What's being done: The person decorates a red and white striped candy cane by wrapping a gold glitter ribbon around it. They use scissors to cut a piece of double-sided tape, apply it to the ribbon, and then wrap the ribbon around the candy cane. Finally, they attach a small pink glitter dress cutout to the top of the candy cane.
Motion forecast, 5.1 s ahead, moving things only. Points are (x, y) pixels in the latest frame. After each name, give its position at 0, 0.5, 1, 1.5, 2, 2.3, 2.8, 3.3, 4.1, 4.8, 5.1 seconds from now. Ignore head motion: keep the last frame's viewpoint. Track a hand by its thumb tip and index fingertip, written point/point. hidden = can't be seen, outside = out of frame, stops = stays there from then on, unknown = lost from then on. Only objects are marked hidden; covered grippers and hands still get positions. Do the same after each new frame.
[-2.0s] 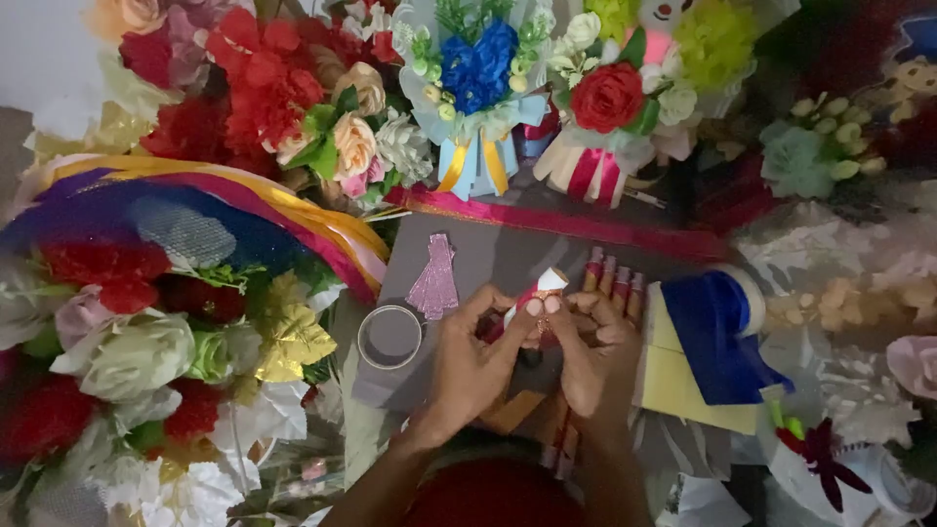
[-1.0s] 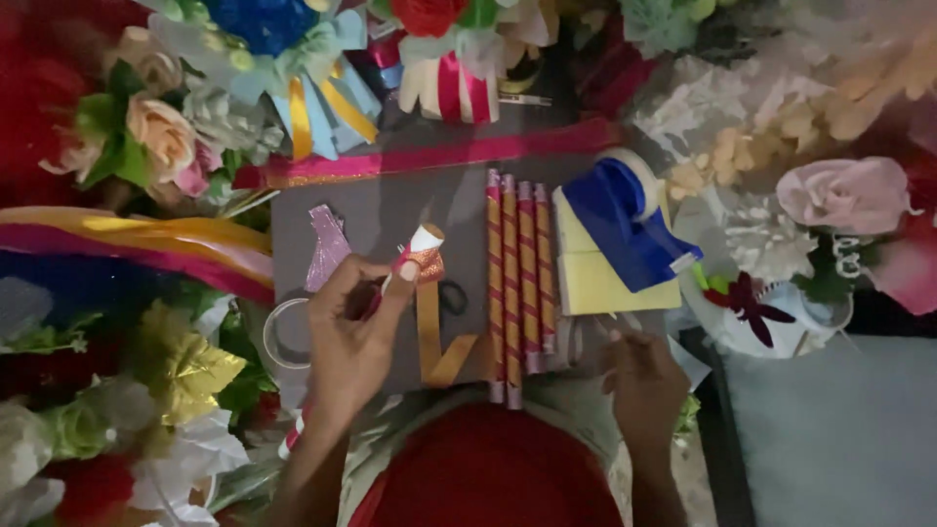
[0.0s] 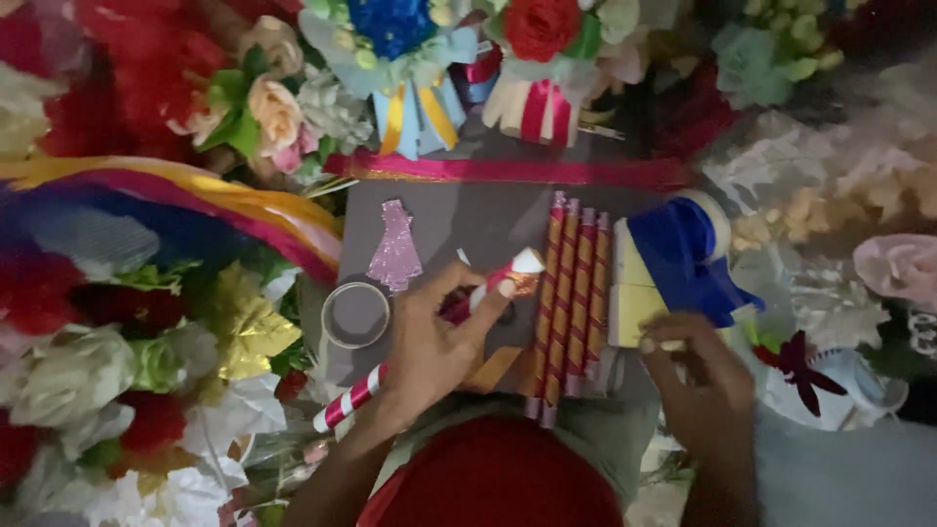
red and white striped stick: (439, 322) (413, 345) (413, 345) (412, 341) (411, 341) (420, 345) (413, 321) (430, 313) (459, 279) (460, 275) (460, 269)
gold glitter ribbon: (495, 369) (476, 377) (476, 374) (476, 376) (477, 375) (479, 373) (464, 311) (472, 303) (482, 277) (478, 273) (489, 271)
black-handled scissors: (468, 266) (468, 266) (468, 266) (468, 266) (468, 266) (468, 266) (472, 294) (487, 297) (574, 332) (569, 345) (599, 371)
left hand: (503, 291)/(491, 302) (499, 295)/(479, 305) (493, 292)/(479, 308) (485, 288)/(471, 307) (485, 290)/(468, 304) (498, 280)/(474, 293) (412, 217)/(426, 242) (420, 196)/(436, 225) (465, 176)/(470, 198) (481, 212)/(448, 185) (408, 322)/(341, 261)
right hand: (648, 346)/(646, 343) (536, 278)/(544, 284) (519, 293)/(530, 273) (521, 263)/(515, 253) (503, 276)/(501, 259) (498, 280)/(500, 262) (465, 316)/(486, 286) (486, 328)/(513, 335) (581, 352)/(589, 368) (590, 373)/(588, 365) (612, 390)/(605, 376)

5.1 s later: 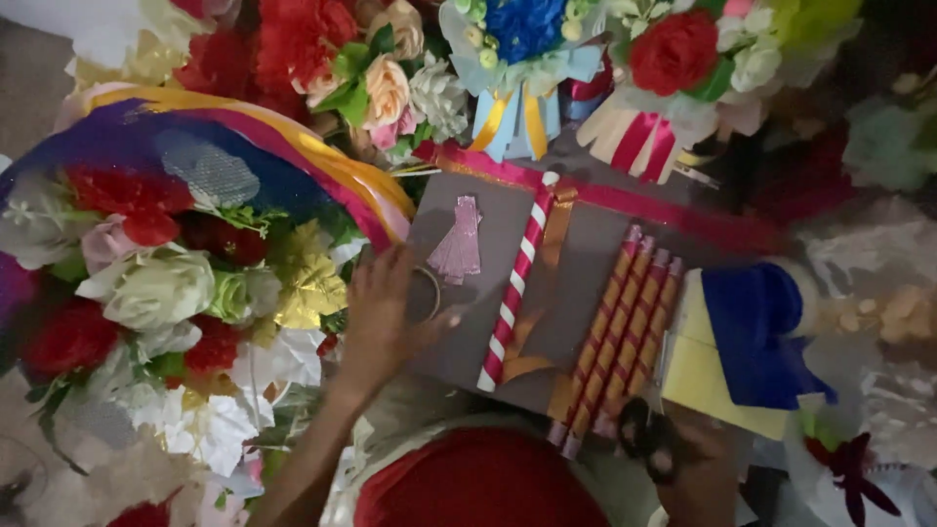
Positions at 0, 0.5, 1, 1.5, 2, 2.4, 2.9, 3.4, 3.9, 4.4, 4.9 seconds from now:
black-handled scissors: (649, 417) (651, 428) (621, 414) (649, 417) (708, 478) (755, 484) outside outside (814, 486) (809, 457) (804, 446)
thin roll of double-sided tape: (414, 294) (408, 301) (536, 393) (560, 407) (618, 461) (643, 480) (648, 470) (656, 464) outside (711, 510) (708, 505)
left hand: (461, 315)/(413, 241) (431, 329)/(406, 255) (543, 438)/(552, 342) (569, 447)/(571, 359) (621, 522)/(646, 432) outside/(666, 447) (662, 521)/(659, 435) (685, 477)/(667, 406) outside (769, 444)/(754, 495) (760, 445)/(763, 476)
right hand: (645, 438)/(642, 422) (615, 448)/(627, 438) (565, 405)/(578, 403) (590, 404)/(591, 414) (649, 441)/(645, 453) (690, 444)/(681, 458) (725, 470)/(724, 474) outside (761, 463)/(759, 473) (770, 442)/(763, 440) (767, 436)/(764, 440)

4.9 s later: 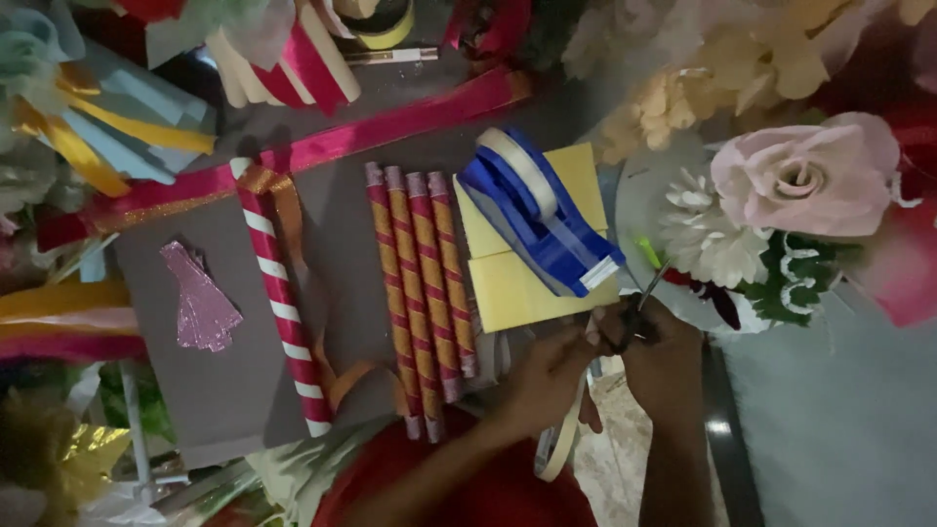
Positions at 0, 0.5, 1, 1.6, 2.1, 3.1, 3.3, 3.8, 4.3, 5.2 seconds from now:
black-handled scissors: (635, 312) (630, 306) (638, 324) (648, 372) (649, 368) (651, 364) (623, 354) (601, 335) (646, 375) (637, 367)
right hand: (602, 318)/(604, 321) (620, 324)/(610, 313) (633, 349)/(636, 340) (641, 389)/(672, 405) (632, 382)/(652, 403) (622, 389)/(622, 346) (603, 368)/(612, 349) (598, 351)/(610, 343) (631, 397)/(648, 403) (628, 386)/(663, 401)

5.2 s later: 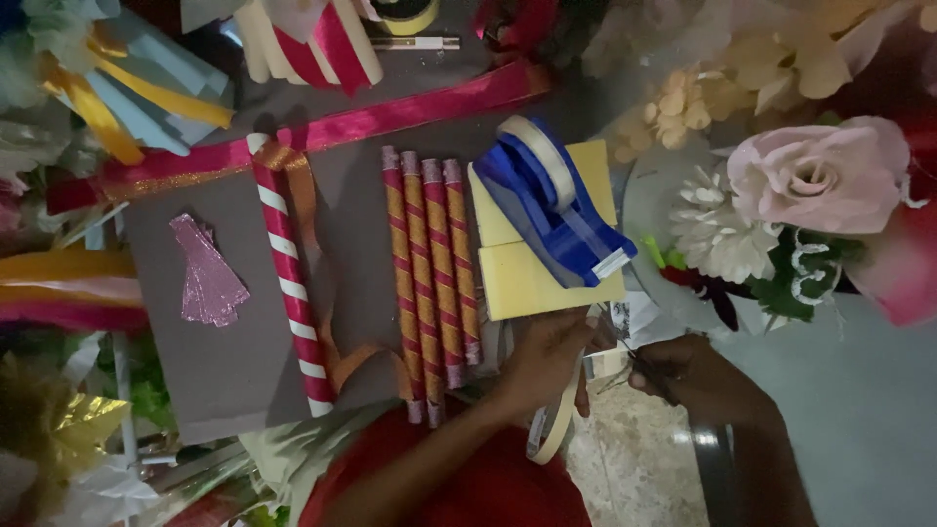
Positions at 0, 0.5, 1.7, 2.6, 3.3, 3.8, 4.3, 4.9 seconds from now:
black-handled scissors: (638, 362) (639, 370) (619, 340) (636, 364) (638, 372) (666, 367) (597, 333) (626, 354)
left hand: (594, 319)/(607, 355) (593, 318)/(607, 357) (583, 322)/(611, 332) (591, 319)/(610, 340) (588, 327)/(608, 353) (586, 312)/(601, 348) (575, 317)/(606, 345) (583, 317)/(591, 352)
right hand: (629, 380)/(663, 395) (643, 391)/(656, 399) (612, 352)/(616, 338) (624, 382)/(650, 397) (629, 388)/(640, 398) (644, 379)/(652, 389) (590, 352)/(607, 340) (602, 387)/(627, 370)

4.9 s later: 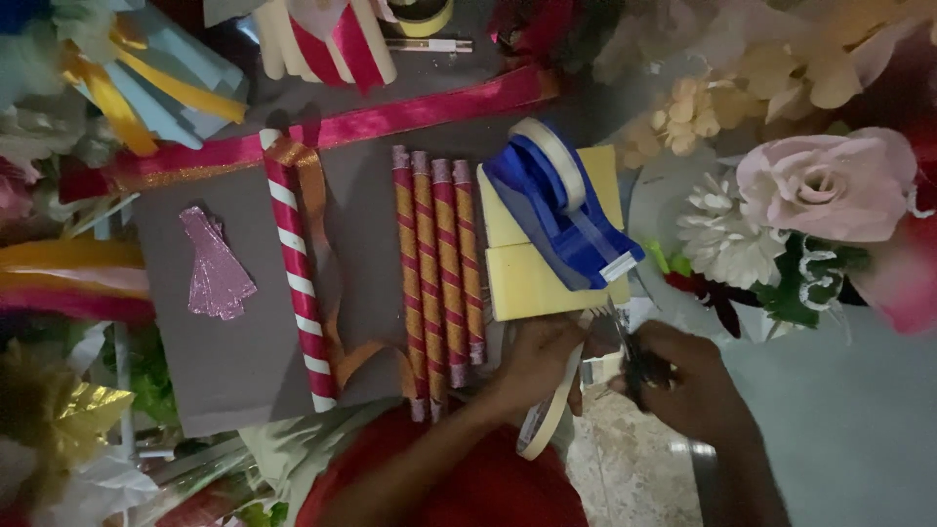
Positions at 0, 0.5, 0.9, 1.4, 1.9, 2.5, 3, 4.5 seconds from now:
black-handled scissors: (631, 356) (635, 374) (634, 372) (633, 374) (655, 362) (602, 333) (631, 366) (638, 381)
left hand: (589, 318)/(597, 353) (589, 319)/(598, 363) (589, 319)/(599, 360) (587, 323)/(601, 366) (580, 323)/(592, 358) (584, 312)/(588, 379) (579, 324)/(586, 365) (574, 316)/(599, 346)
right hand: (606, 389)/(632, 373) (620, 387)/(654, 403) (619, 387)/(648, 401) (625, 390)/(638, 404) (639, 380)/(636, 387) (589, 349)/(600, 334) (611, 392)/(636, 395) (625, 394)/(648, 407)

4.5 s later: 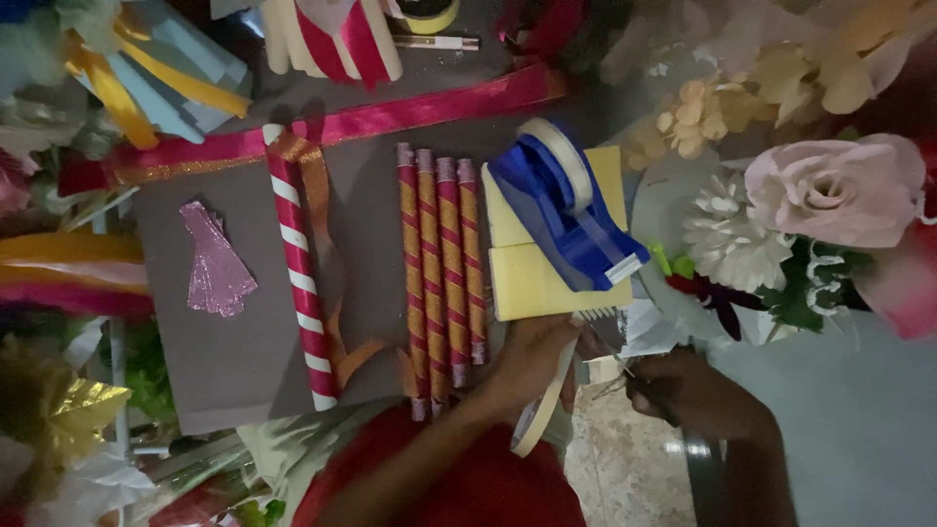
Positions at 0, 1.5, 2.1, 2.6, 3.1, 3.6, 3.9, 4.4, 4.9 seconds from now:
black-handled scissors: (638, 384) (605, 342) (624, 380) (623, 376) (621, 376) (653, 381) (630, 365) (586, 333) (624, 378)
left hand: (577, 317)/(602, 348) (570, 321)/(590, 371) (575, 329)/(590, 361) (576, 328)/(588, 362) (578, 325)/(592, 366) (570, 324)/(583, 359) (571, 320)/(586, 357) (561, 316)/(574, 366) (569, 320)/(581, 354)
right hand: (625, 396)/(648, 409) (596, 345)/(607, 348) (610, 398)/(637, 410) (608, 389)/(638, 405) (615, 392)/(645, 403) (632, 385)/(651, 407) (596, 393)/(622, 377) (580, 355)/(600, 353) (611, 399)/(635, 404)

